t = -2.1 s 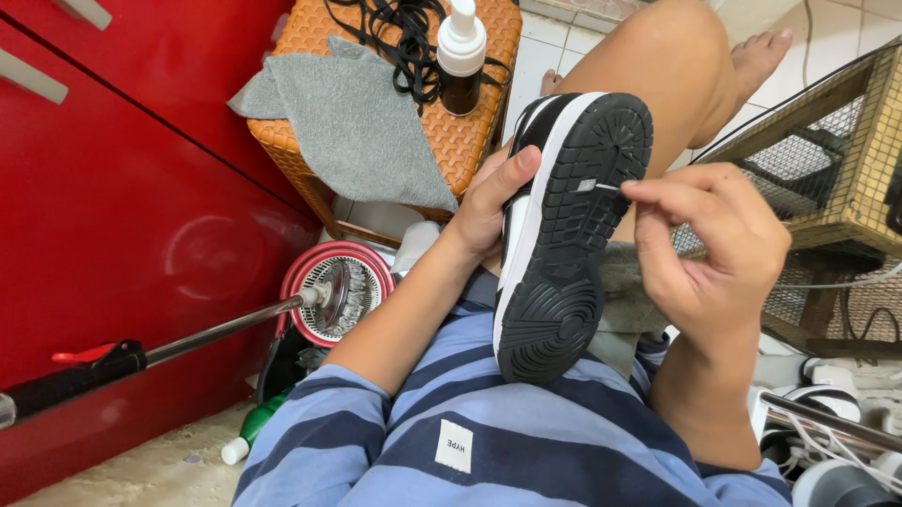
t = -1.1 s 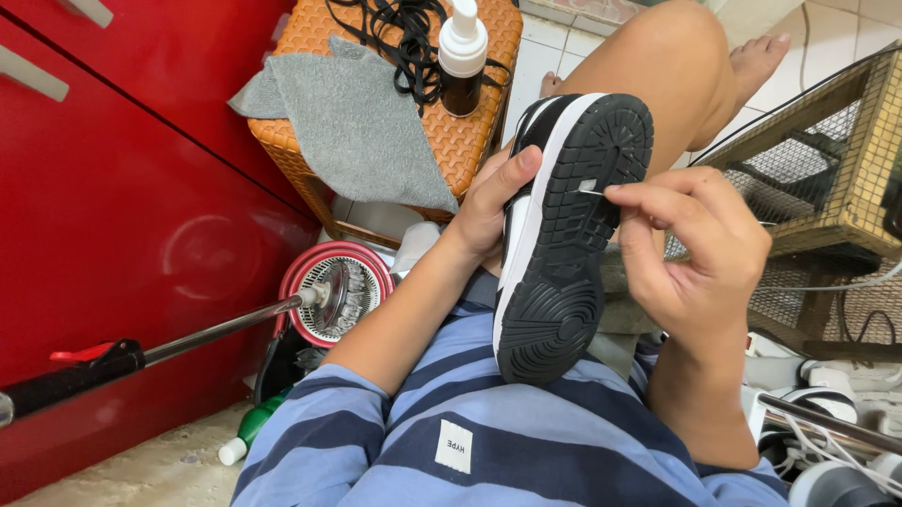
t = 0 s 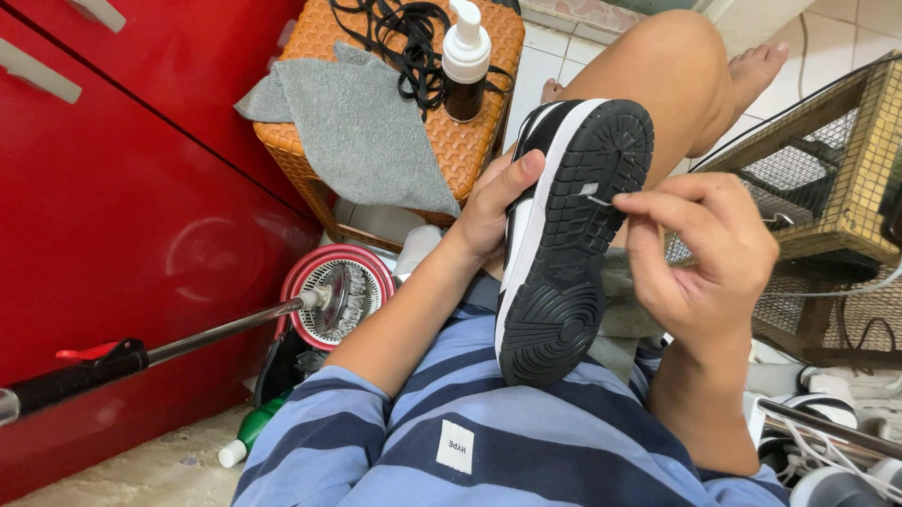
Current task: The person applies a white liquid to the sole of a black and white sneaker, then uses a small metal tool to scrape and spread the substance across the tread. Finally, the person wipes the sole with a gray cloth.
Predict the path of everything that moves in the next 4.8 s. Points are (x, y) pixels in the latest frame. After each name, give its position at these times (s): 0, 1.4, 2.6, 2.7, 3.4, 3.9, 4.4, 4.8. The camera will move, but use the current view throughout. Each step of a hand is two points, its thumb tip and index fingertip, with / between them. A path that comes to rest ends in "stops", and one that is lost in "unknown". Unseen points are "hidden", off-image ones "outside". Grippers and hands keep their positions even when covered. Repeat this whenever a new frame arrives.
thin metal pick tool: (603, 203) (613, 198) (601, 199) (589, 200) (599, 200) (618, 191) stops
right hand: (652, 199)/(624, 201) (659, 196)/(633, 197) (652, 197)/(621, 200) (637, 196)/(610, 197) (644, 203)/(618, 204) (671, 198)/(636, 192) (666, 201)/(634, 194) (672, 197)/(638, 187)

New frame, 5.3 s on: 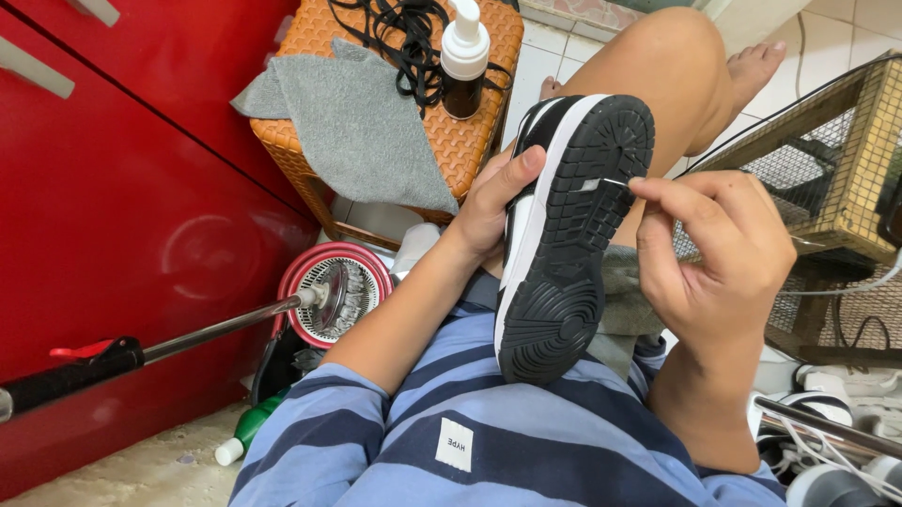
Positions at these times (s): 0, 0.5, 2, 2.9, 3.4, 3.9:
thin metal pick tool: (620, 183) (616, 194) (592, 199) (601, 200) (594, 203) (591, 203)
left hand: (538, 151)/(573, 141) (537, 154)/(571, 138) (537, 154)/(570, 150) (538, 154)/(569, 146) (534, 157)/(569, 159) (538, 156)/(573, 141)
right hand: (669, 192)/(638, 182) (669, 202)/(634, 196) (639, 203)/(611, 198) (651, 200)/(621, 201) (642, 204)/(614, 203) (641, 206)/(614, 204)

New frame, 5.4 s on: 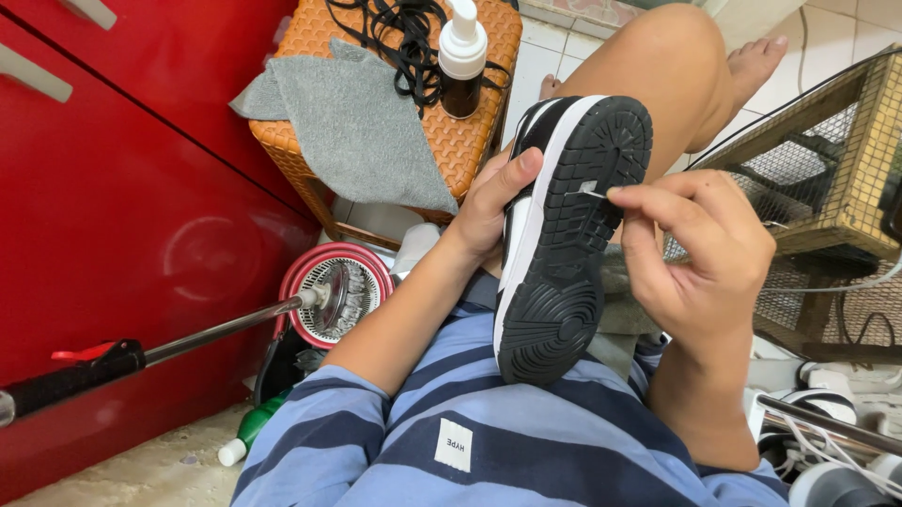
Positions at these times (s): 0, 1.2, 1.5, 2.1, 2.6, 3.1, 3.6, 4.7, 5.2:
thin metal pick tool: (598, 194) (598, 199) (600, 200) (589, 203) (613, 190) (611, 195) (623, 180) (620, 186) (626, 177)
left hand: (535, 152)/(569, 144) (536, 155)/(569, 139) (537, 156)/(569, 136) (541, 154)/(560, 95) (540, 152)/(571, 124) (537, 155)/(569, 145) (541, 156)/(572, 123) (539, 158)/(566, 108) (541, 153)/(561, 96)
right hand: (647, 197)/(617, 195) (643, 200)/(616, 201) (650, 199)/(621, 201) (640, 202)/(611, 204) (662, 192)/(632, 191) (663, 195)/(632, 195) (672, 192)/(643, 181) (674, 198)/(638, 188) (675, 191)/(646, 179)

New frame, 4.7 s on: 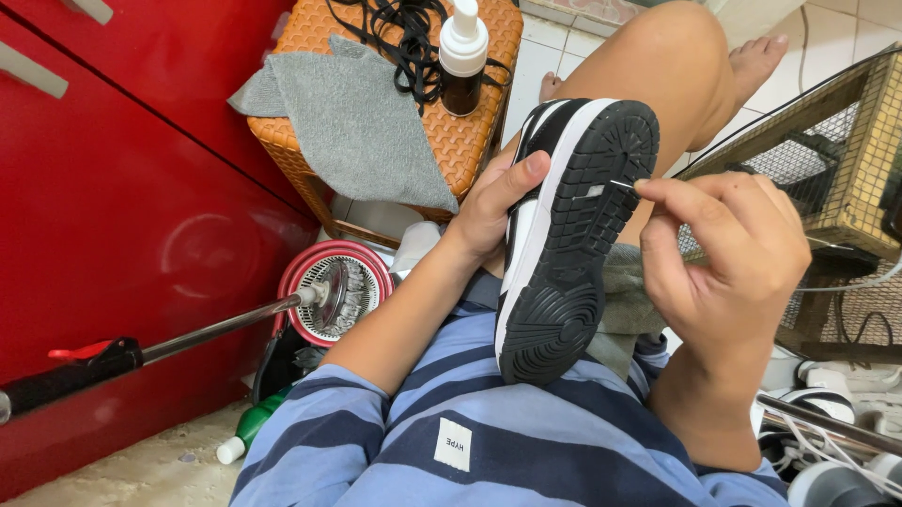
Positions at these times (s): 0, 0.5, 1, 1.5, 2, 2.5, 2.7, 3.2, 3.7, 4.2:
thin metal pick tool: (624, 184) (630, 176) (613, 185) (621, 187) (622, 188) (601, 201) (613, 188) (598, 203) (593, 198) (616, 189)
left hand: (543, 156)/(570, 105) (545, 151)/(564, 93) (543, 151)/(575, 119) (541, 153)/(574, 123) (542, 152)/(575, 124) (540, 153)/(574, 130) (539, 153)/(571, 132) (549, 152)/(570, 92) (543, 153)/(575, 129) (542, 154)/(575, 127)
right hand: (679, 197)/(642, 186) (680, 189)/(651, 178) (662, 194)/(633, 188) (667, 190)/(639, 188) (674, 194)/(640, 191) (649, 202)/(619, 201) (662, 195)/(630, 191) (648, 205)/(620, 206) (642, 203)/(614, 201) (665, 197)/(634, 194)

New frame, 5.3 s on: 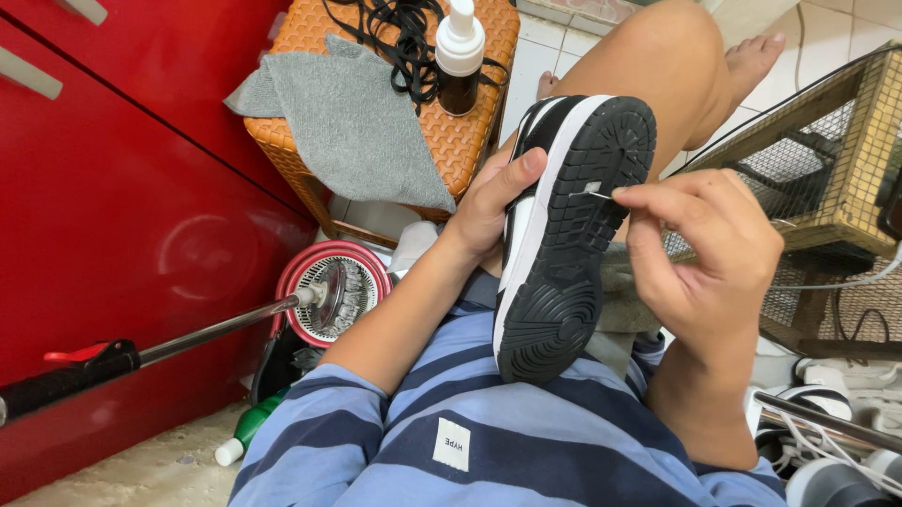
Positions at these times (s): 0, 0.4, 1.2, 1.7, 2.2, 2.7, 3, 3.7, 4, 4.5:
thin metal pick tool: (603, 196) (589, 197) (603, 199) (617, 181) (606, 186) (602, 197) (617, 186) (610, 186) (613, 187) (609, 197)
left hand: (540, 148)/(563, 91) (538, 148)/(571, 133) (548, 153)/(570, 100) (539, 150)/(568, 110) (535, 149)/(570, 129) stops
right hand: (653, 195)/(621, 198) (641, 196)/(609, 199) (651, 202)/(622, 201) (667, 190)/(636, 186) (659, 191)/(624, 188) (651, 195)/(617, 199) (670, 192)/(634, 191) (661, 193)/(629, 190) (665, 194)/(632, 190) (662, 200)/(627, 201)

